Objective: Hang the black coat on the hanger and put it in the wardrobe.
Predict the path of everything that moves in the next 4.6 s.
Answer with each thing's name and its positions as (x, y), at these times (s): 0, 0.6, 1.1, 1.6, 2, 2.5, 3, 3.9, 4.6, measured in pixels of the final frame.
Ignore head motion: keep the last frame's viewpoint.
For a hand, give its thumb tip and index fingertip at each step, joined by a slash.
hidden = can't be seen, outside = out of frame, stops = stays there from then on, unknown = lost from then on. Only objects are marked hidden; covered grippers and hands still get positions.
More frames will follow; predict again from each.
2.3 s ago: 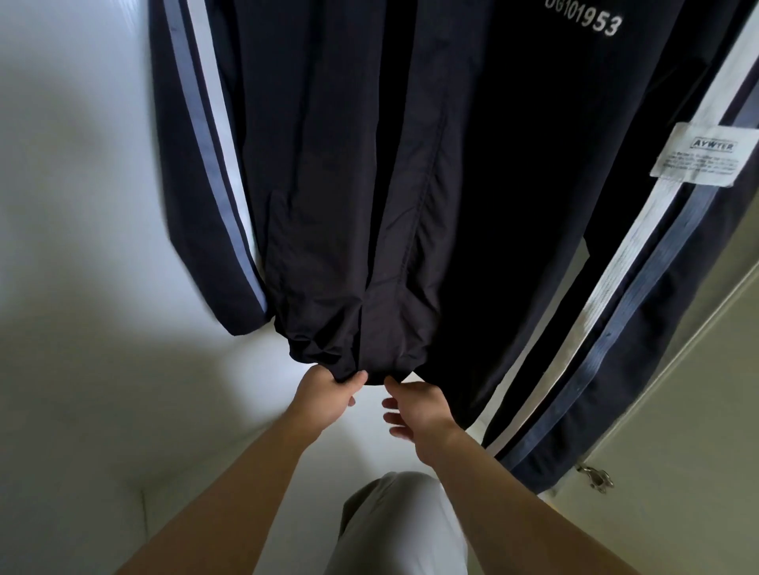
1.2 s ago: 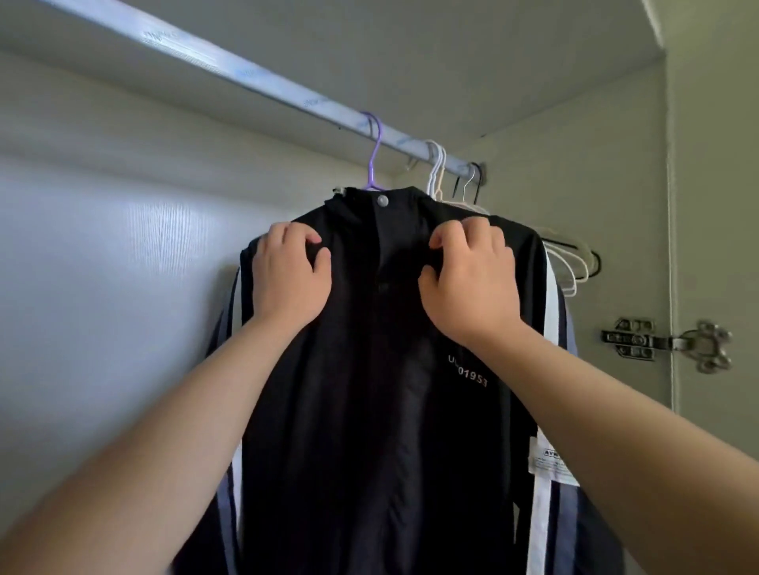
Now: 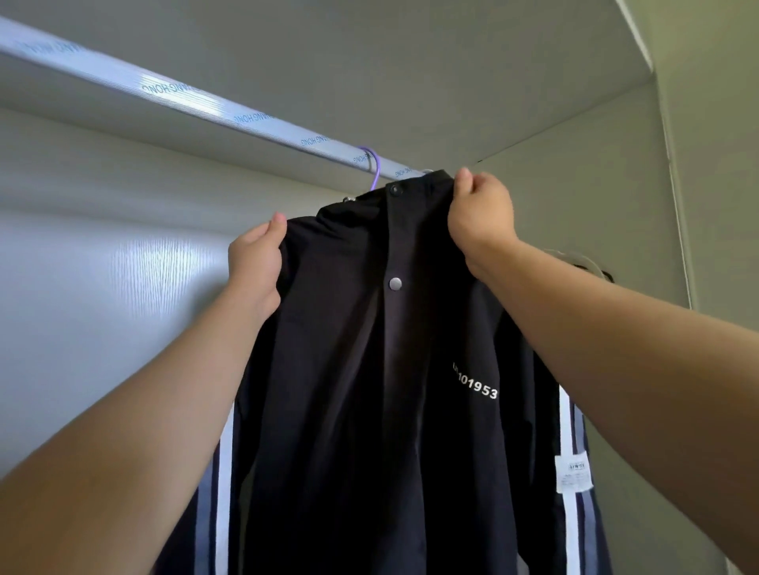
black coat with striped sleeves: (385, 397) (400, 428) (390, 427) (374, 427) (380, 420) (391, 418) (384, 424) (397, 417) (392, 421)
purple hanger: (375, 184) (372, 216) (371, 215) (369, 215) (370, 214) (372, 215) (371, 217) (373, 193) (370, 201)
left hand: (285, 216)/(296, 228) (268, 263)/(274, 281) (232, 265)/(227, 308) (226, 260)/(230, 266) (229, 273)/(241, 289) (245, 274)/(246, 295) (281, 234)/(278, 271) (424, 207)/(402, 223) (414, 264)/(426, 225)
right hand: (467, 169)/(457, 199) (440, 247)/(444, 228) (441, 228)/(452, 241) (440, 230)/(449, 247) (427, 219)/(433, 229) (427, 231)/(435, 232) (506, 245)/(520, 272) (524, 239)/(523, 276) (511, 309)/(508, 292)

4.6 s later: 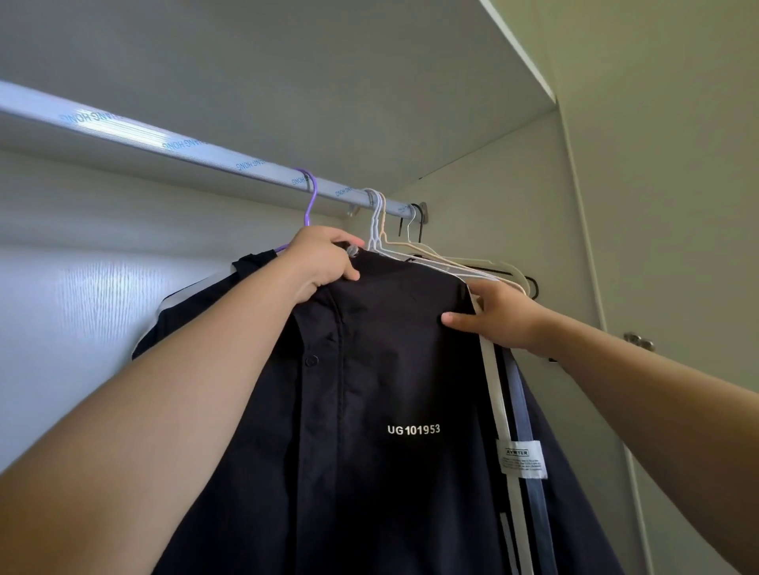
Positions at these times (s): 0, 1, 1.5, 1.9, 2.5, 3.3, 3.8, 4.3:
black coat with striped sleeves: (338, 433) (332, 438) (329, 437) (328, 432) (325, 436) (315, 436) (322, 437) (308, 440)
left hand: (355, 280)/(365, 242) (343, 281)/(356, 244) (303, 206)/(299, 229) (183, 278)/(198, 312) (157, 291)/(170, 334) (200, 268)/(209, 296) (206, 265)/(211, 299) (248, 246)/(239, 279)
right hand: (444, 318)/(442, 302) (519, 369)/(514, 363) (433, 258)/(437, 271) (416, 258)/(420, 274) (390, 243)/(399, 265) (399, 253)/(404, 268) (420, 261)/(423, 272) (382, 250)/(389, 269)

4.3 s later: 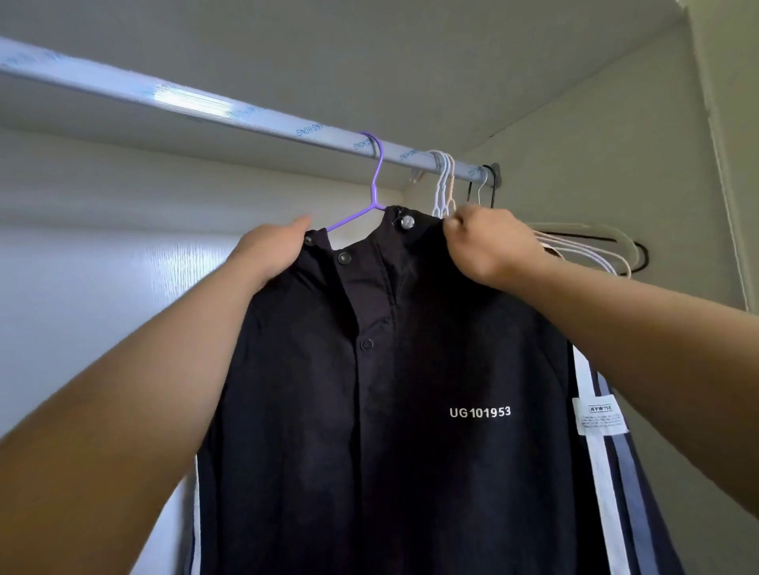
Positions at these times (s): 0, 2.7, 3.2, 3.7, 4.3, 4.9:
black coat with striped sleeves: (379, 421) hidden hidden (368, 359) (380, 352) (379, 329)
purple hanger: (375, 205) hidden hidden (304, 207) (316, 193) (321, 198)

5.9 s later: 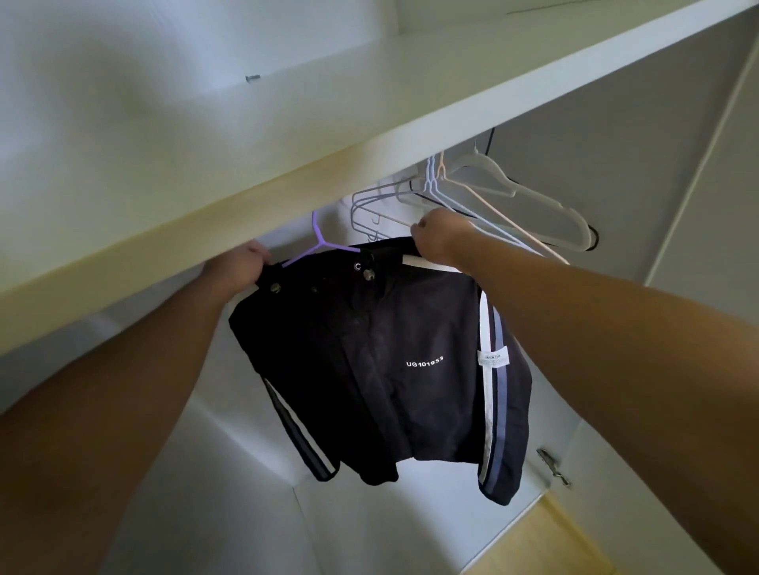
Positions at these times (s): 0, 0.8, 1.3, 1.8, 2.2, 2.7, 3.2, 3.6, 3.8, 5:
black coat with striped sleeves: (374, 362) (368, 443) (241, 574) outside (191, 373) (191, 373) (191, 373) (191, 373) (191, 373) hidden
purple hanger: (321, 243) (252, 286) (83, 321) (8, 336) (65, 372) hidden hidden hidden hidden hidden
white wire hanger: hidden hidden hidden hidden hidden (447, 212) (453, 205) (440, 206) (427, 199) outside
left hand: (258, 261)/(273, 263) (232, 261)/(248, 270) (92, 317)/(122, 331) (52, 367)/(30, 364) (321, 296)/(320, 318) (462, 206)/(454, 238) (471, 218)/(473, 232) (456, 221)/(462, 229) (448, 216)/(458, 222) outside
right hand: (420, 231)/(422, 240) (323, 356)/(323, 334) (166, 495)/(179, 480) (125, 510)/(160, 497) (369, 325)/(365, 347) (523, 266)/(511, 278) (540, 257)/(537, 262) (537, 272)/(541, 258) (531, 263)/(545, 235) outside

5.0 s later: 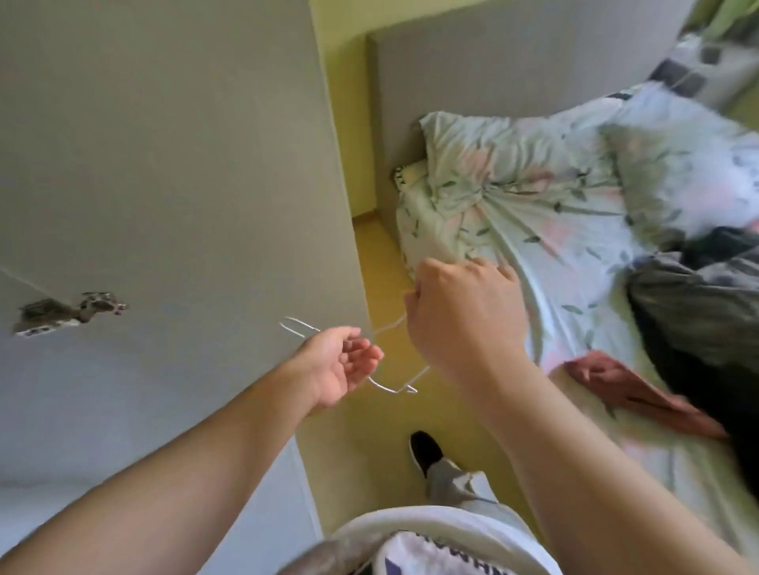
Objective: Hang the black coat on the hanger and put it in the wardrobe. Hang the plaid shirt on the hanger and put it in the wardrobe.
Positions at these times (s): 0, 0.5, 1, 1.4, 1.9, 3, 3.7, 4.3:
white wire hanger: (377, 344) (584, 339) (682, 276) (726, 274) (723, 309) outside (653, 227) (595, 53)
gray plaid shirt: (706, 302) (706, 302) (706, 302) (706, 302) outside outside (539, 242) (448, 237)
left hand: (360, 335)/(365, 345) (547, 322)/(555, 336) (691, 248)/(677, 264) (738, 262)/(756, 274) (710, 278)/(713, 274) outside (642, 112)/(649, 86) (427, 158)/(421, 148)
right hand: (425, 306)/(433, 304) (679, 344)/(676, 341) (699, 316)/(695, 319) (721, 271)/(707, 273) (738, 298)/(709, 313) outside (618, 216)/(620, 236) (525, 80)/(549, 89)

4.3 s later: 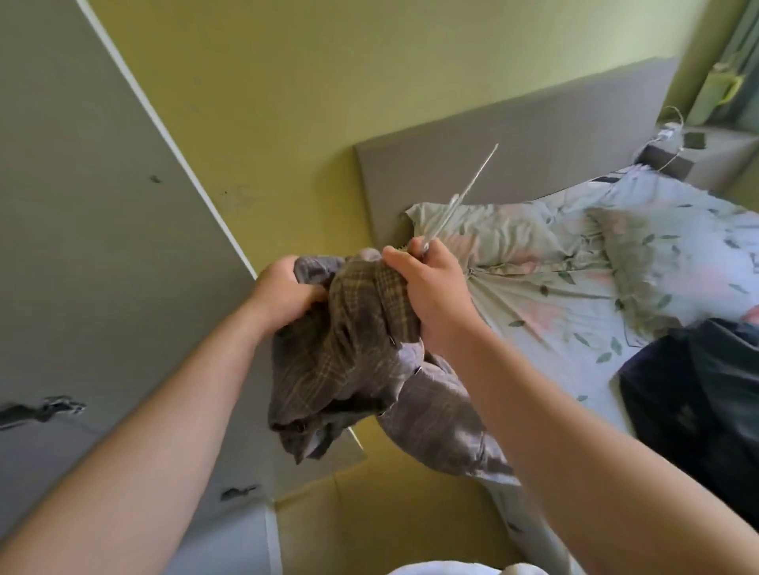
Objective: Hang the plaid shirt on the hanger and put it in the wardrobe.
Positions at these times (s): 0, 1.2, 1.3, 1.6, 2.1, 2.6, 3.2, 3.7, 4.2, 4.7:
white wire hanger: (436, 231) (438, 283) (429, 308) (392, 372) (331, 454) (316, 470) (258, 426) (231, 422) (128, 438) (65, 449)
gray plaid shirt: (368, 356) (402, 437) (383, 444) (360, 479) (328, 495) (302, 511) (280, 513) (233, 503) (188, 515) (172, 514)
left hand: (333, 293)/(332, 283) (343, 255)/(303, 306) (331, 259)/(307, 302) (288, 399)/(281, 385) (222, 392)/(204, 438) (251, 425)/(250, 438) (233, 413)/(179, 399) (218, 417)/(173, 362) (73, 407)/(54, 443) (4, 432)/outside
right hand: (382, 250)/(401, 258) (413, 253)/(413, 276) (419, 261)/(411, 302) (400, 335)/(415, 394) (336, 424)/(360, 453) (264, 395)/(273, 404) (260, 407)/(208, 412) (251, 456)/(245, 446) (283, 456)/(300, 441) (294, 379)/(307, 392)

